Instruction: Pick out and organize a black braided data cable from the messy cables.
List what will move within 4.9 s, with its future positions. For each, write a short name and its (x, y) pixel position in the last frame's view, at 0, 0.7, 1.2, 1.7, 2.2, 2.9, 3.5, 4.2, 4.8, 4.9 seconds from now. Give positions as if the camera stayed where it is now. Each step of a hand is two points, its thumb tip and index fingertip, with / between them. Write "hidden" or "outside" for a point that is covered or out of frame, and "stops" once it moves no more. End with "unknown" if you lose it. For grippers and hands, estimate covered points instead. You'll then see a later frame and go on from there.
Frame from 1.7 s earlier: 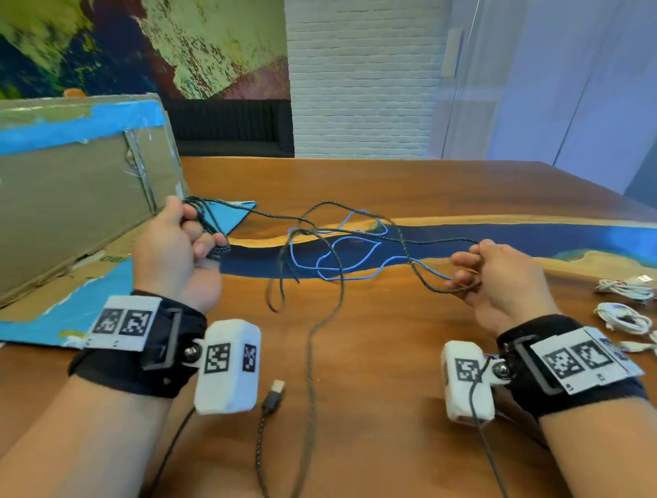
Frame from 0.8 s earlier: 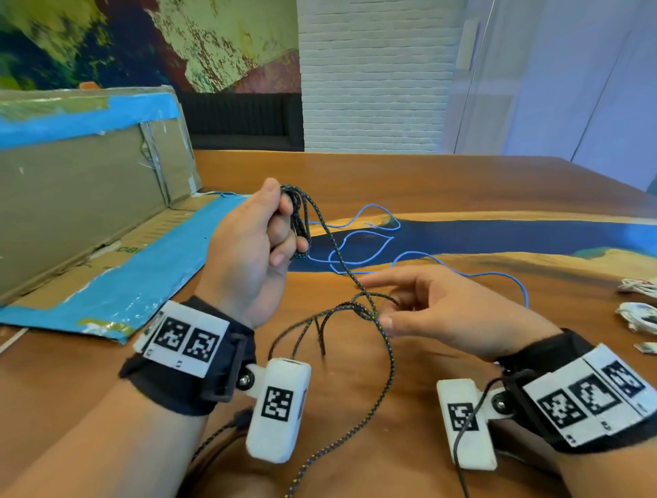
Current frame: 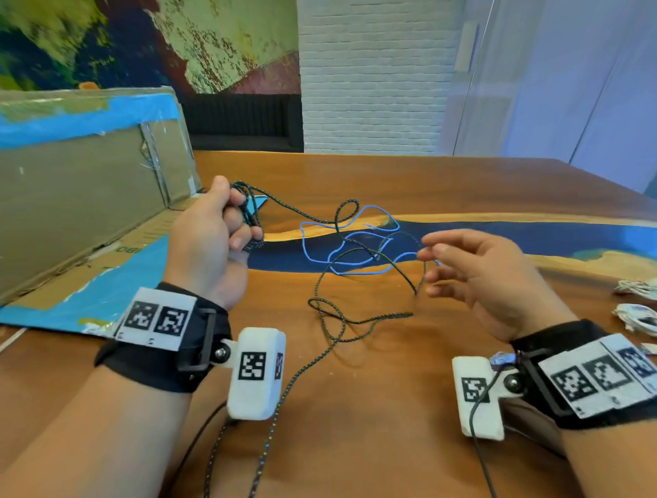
black braided data cable: (338, 224) (348, 246) (346, 261) (336, 269) (345, 288) (396, 302) (341, 242) (302, 249) (365, 285) (375, 285)
left hand: (216, 178)/(236, 199) (334, 222)/(345, 254) (314, 211)/(364, 206) (333, 228)/(346, 242) (334, 233)/(339, 256) (385, 273)/(386, 310) (321, 220)/(334, 219) (286, 214)/(313, 214) (361, 261)/(385, 309) (370, 268)/(401, 308)
right hand: (438, 248)/(427, 244) (376, 261)/(376, 246) (370, 290)/(346, 297) (363, 302)/(373, 328) (378, 295)/(389, 300) (401, 247)/(412, 277) (443, 239)/(434, 212) (356, 312)/(314, 306) (401, 251)/(393, 254) (407, 247)/(396, 248)

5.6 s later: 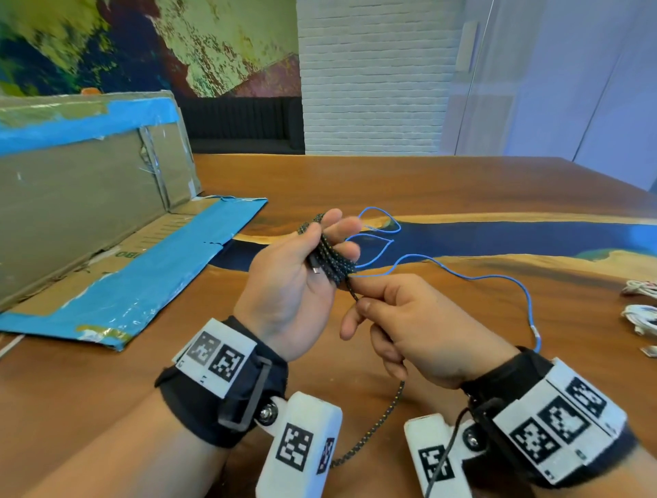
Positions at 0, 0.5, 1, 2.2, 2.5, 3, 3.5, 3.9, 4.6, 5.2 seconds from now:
black braided data cable: (331, 259) (373, 287) (338, 262) (393, 286) (324, 248) (354, 276) (390, 312) (319, 251) (261, 217) (338, 254)
left hand: (315, 223)/(341, 217) (365, 263)/(381, 303) (323, 220)/(361, 218) (371, 260)/(411, 272) (303, 215)/(329, 207) (352, 275)/(365, 298) (384, 269)/(388, 316) (297, 210)/(304, 238) (230, 196)/(241, 211) (312, 215)/(326, 238)
right hand: (362, 299)/(327, 286) (407, 239)/(407, 269) (373, 289)/(348, 292) (393, 249)/(398, 271) (355, 308)/(328, 298) (386, 266)/(379, 293) (392, 248)/(387, 287) (369, 293)/(362, 284) (409, 269)/(410, 269) (384, 269)/(372, 272)

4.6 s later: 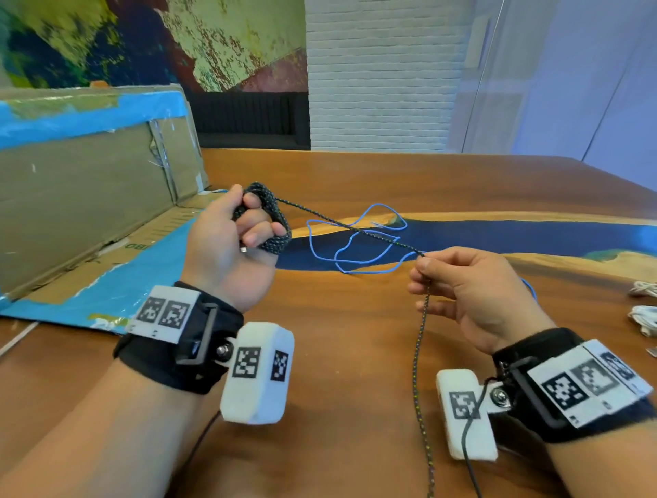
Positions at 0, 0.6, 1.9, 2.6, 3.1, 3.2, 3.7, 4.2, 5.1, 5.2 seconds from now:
black braided data cable: (270, 211) (346, 248) (380, 290) (362, 246) (375, 291) (371, 292) (357, 239) (371, 291) (385, 299) (379, 297)
left hand: (240, 189)/(251, 205) (321, 209)/(335, 232) (375, 262)/(386, 308) (330, 213)/(371, 226) (372, 268)/(382, 305) (369, 259)/(385, 313) (319, 208)/(361, 221) (367, 263)/(376, 301) (376, 250)/(391, 282) (372, 245)/(397, 277)
right hand: (416, 265)/(417, 265) (391, 264)/(380, 266) (408, 246)/(410, 270) (373, 272)/(366, 290) (400, 245)/(408, 283) (402, 251)/(411, 281) (372, 281)/(356, 294) (388, 262)/(389, 291) (393, 255)/(386, 264) (395, 261)/(381, 261)

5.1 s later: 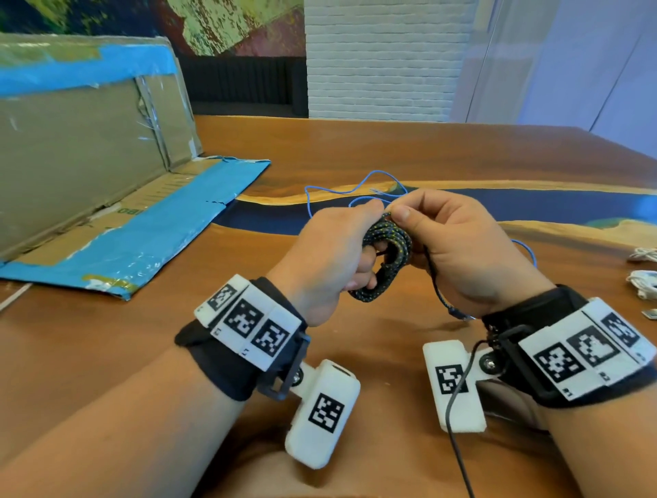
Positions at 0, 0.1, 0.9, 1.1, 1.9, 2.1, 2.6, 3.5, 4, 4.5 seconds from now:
black braided data cable: (385, 257) (380, 254) (362, 235) (365, 236) (364, 234) (351, 229) (355, 233) (360, 224) (375, 215) (367, 216)
left hand: (377, 206)/(391, 239) (373, 200)/(398, 235) (344, 190)/(357, 221) (345, 190)/(351, 222) (342, 190)/(344, 229) (331, 184)/(331, 217) (334, 185)/(341, 218) (327, 170)/(342, 208) (383, 187)/(367, 218) (362, 169)/(346, 213)
right hand: (394, 211)/(387, 220) (397, 218)/(382, 216) (365, 236)/(361, 216) (367, 250)/(378, 208) (369, 251)/(378, 218) (382, 229)/(378, 215) (409, 214)/(393, 216) (376, 257)/(348, 256) (371, 231)/(357, 238) (357, 232)/(345, 234)

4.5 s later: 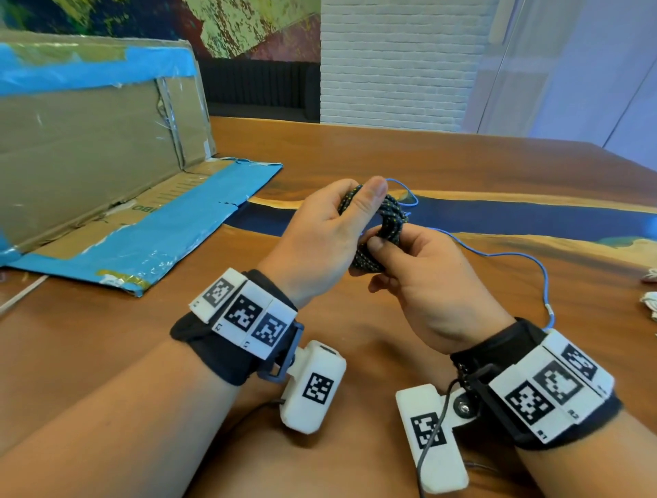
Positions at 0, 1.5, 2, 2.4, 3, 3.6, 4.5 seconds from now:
black braided data cable: (382, 226) (377, 232) (377, 235) (379, 239) (385, 244) (376, 241) (379, 236)
left hand: (380, 179)/(362, 222) (380, 181)/(359, 225) (384, 183)/(373, 224) (386, 191)/(390, 230) (395, 198)/(403, 224) (390, 191)/(366, 223) (379, 180)/(366, 223)
right hand: (371, 240)/(358, 242) (375, 249)/(368, 226) (385, 249)/(389, 173) (376, 256)/(385, 187) (372, 261)/(373, 207) (385, 220)/(363, 234) (400, 215)/(382, 208)

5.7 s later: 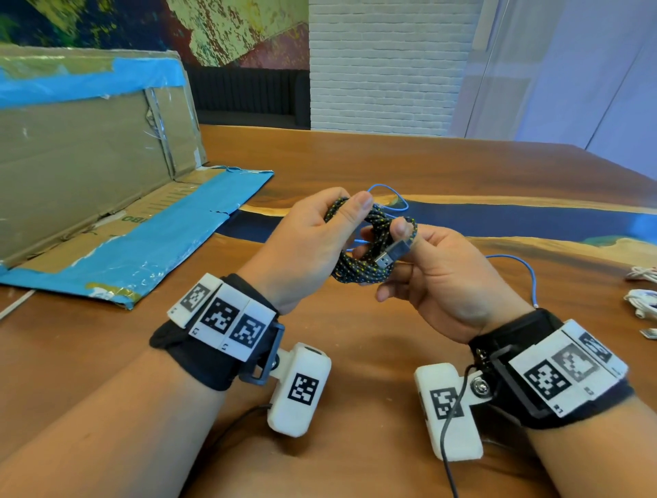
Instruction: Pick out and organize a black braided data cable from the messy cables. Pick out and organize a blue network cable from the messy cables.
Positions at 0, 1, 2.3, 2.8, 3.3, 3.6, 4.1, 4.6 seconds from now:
black braided data cable: (370, 244) (345, 219) (594, 217) outside outside stops
blue network cable: (392, 205) (392, 205) (392, 205) (392, 205) (392, 205) (392, 205) (369, 212) (388, 225)
left hand: (365, 192)/(354, 229) (328, 164)/(330, 207) (353, 214)/(357, 239) unknown
right hand: (394, 221)/(361, 236) (371, 251)/(378, 255) (559, 236)/(576, 227) outside (585, 263)/(605, 275) (517, 268)/(506, 231) (417, 228)/(397, 196) (432, 235)/(428, 232)

